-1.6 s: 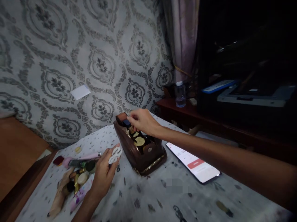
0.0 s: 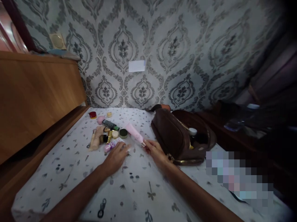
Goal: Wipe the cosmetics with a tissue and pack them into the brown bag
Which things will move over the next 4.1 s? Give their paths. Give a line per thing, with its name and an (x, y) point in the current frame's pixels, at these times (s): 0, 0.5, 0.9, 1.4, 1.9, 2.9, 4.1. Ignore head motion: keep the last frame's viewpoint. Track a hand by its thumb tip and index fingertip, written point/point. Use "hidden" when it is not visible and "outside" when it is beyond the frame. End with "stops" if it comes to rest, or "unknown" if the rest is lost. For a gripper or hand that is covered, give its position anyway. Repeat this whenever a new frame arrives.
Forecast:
white tissue: (127, 148) (131, 149) (138, 153) (120, 142) (137, 153) hidden (122, 143)
pink tube with silver cap: (135, 134) (136, 153) (139, 154) (133, 150) (139, 156) (135, 157) (134, 154)
left hand: (127, 151)/(131, 147) (131, 153)/(134, 147) (136, 156)/(140, 151) (119, 145)/(123, 142) (135, 154)/(140, 150) (127, 150)/(130, 149) (120, 148)/(125, 142)
right hand: (143, 138)/(142, 146) (140, 158)/(140, 153) (141, 158)/(142, 156) (141, 157)/(142, 156) (140, 161)/(143, 158) (141, 162)/(140, 157) (142, 159)/(140, 155)

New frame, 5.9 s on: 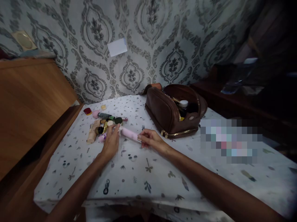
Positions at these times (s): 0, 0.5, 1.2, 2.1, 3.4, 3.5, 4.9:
white tissue: (119, 128) (116, 123) (116, 121) (126, 144) (119, 153) (119, 152) (190, 121)
pink tube with silver cap: (130, 134) (128, 133) (130, 128) (141, 133) (142, 140) (143, 140) (289, 124)
left hand: (119, 133)/(122, 125) (115, 126)/(119, 119) (117, 118)/(121, 118) (136, 149)/(136, 139) (126, 132)/(129, 142) (125, 131)/(128, 139) (188, 120)/(191, 111)
right hand: (136, 137)/(139, 138) (137, 134)/(139, 137) (137, 138)/(135, 134) (136, 138)/(132, 132) (145, 143)/(136, 133) (146, 140)/(138, 130) outside

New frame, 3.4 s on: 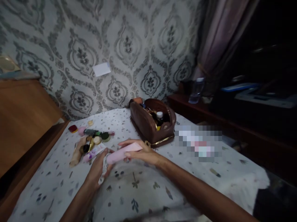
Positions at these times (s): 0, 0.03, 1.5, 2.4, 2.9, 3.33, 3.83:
white tissue: (103, 170) (104, 168) (163, 130) (160, 134) hidden hidden hidden
pink tube with silver cap: (123, 153) (123, 153) (212, 132) (160, 97) (150, 108) (147, 109) (148, 111)
left hand: (110, 146)/(114, 156) (109, 145)/(114, 153) (161, 129)/(163, 122) (159, 130)/(159, 124) (159, 130)/(158, 124) (157, 131)/(159, 124) (152, 137)/(159, 124)
right hand: (126, 155)/(119, 146) (127, 152)/(121, 143) (226, 131)/(224, 127) (161, 89)/(162, 89) (150, 105)/(148, 105) (150, 110)/(146, 110) (153, 107)/(146, 108)

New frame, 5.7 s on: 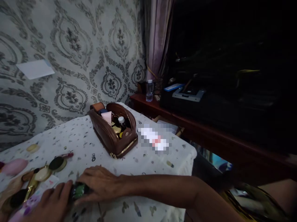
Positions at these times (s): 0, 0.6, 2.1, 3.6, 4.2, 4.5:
white tissue: hidden (44, 195) (78, 189) (39, 196) (69, 178) (60, 185)
green bottle with dark cap: (77, 191) (76, 186) (73, 185) (72, 188) (79, 184) (78, 186)
left hand: (60, 204)/(70, 185) (52, 187)/(56, 178) (74, 186)/(81, 180) (41, 180)/(41, 193) (67, 175)/(69, 179) (57, 189)/(66, 175)
right hand: (73, 211)/(75, 182) (87, 191)/(86, 182) (89, 184)/(91, 183) (89, 186)/(86, 184) (89, 183)/(87, 182) (89, 184)/(88, 182)

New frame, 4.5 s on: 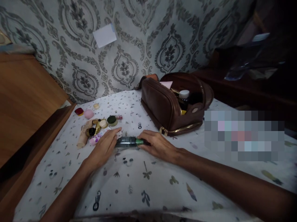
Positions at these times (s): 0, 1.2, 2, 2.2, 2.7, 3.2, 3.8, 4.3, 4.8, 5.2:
white tissue: (119, 134) (134, 139) (113, 144) (118, 143) (127, 147) (119, 145) (113, 150) (138, 155) (110, 155) (133, 159)
green bottle with dark cap: (130, 142) (135, 143) (130, 145) (130, 146) (132, 147) (130, 150) (129, 153) (124, 154) (128, 158) (126, 159)
left hand: (117, 136)/(122, 130) (131, 144)/(137, 139) (112, 147)/(118, 141) (116, 150)/(123, 143) (121, 152)/(131, 146) (116, 154)/(125, 147) (110, 156)/(118, 148) (131, 163)/(140, 153) (108, 160)/(114, 151) (125, 167)/(133, 155)
right hand: (139, 145)/(138, 143) (139, 146)/(137, 144) (138, 147)/(140, 146) (139, 148)/(140, 147) (139, 153)/(140, 149) (139, 154)/(140, 152) (140, 158)/(140, 155) (139, 159)/(141, 157) (140, 164)/(140, 158) (139, 165)/(142, 162)

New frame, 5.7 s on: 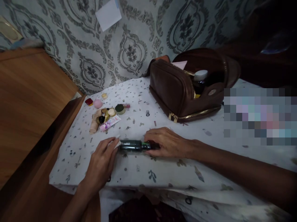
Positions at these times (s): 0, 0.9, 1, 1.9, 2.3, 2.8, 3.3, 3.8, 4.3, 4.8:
white tissue: (117, 142) (141, 132) (147, 134) (133, 135) (127, 135) (121, 137) (132, 141) (116, 138) (140, 142) (115, 137)
green bottle with dark cap: (135, 146) (134, 131) (133, 131) (132, 135) (135, 138) (136, 140) (138, 142) (134, 141) (139, 144) (133, 141)
left hand: (116, 149)/(121, 139) (130, 140)/(140, 128) (136, 142)/(146, 130) (132, 146)/(144, 133) (118, 141)/(129, 133) (117, 138)/(126, 134) (128, 140)/(134, 143) (113, 138)/(120, 135) (132, 142)/(139, 142) (113, 138)/(119, 132)
right hand: (146, 151)/(148, 147) (147, 136)/(148, 136) (148, 137)/(149, 137) (146, 143)/(148, 140) (145, 145)/(148, 141) (143, 146)/(145, 143) (143, 148)/(145, 144) (144, 147)/(144, 143) (144, 150)/(146, 145) (144, 145)/(146, 142)

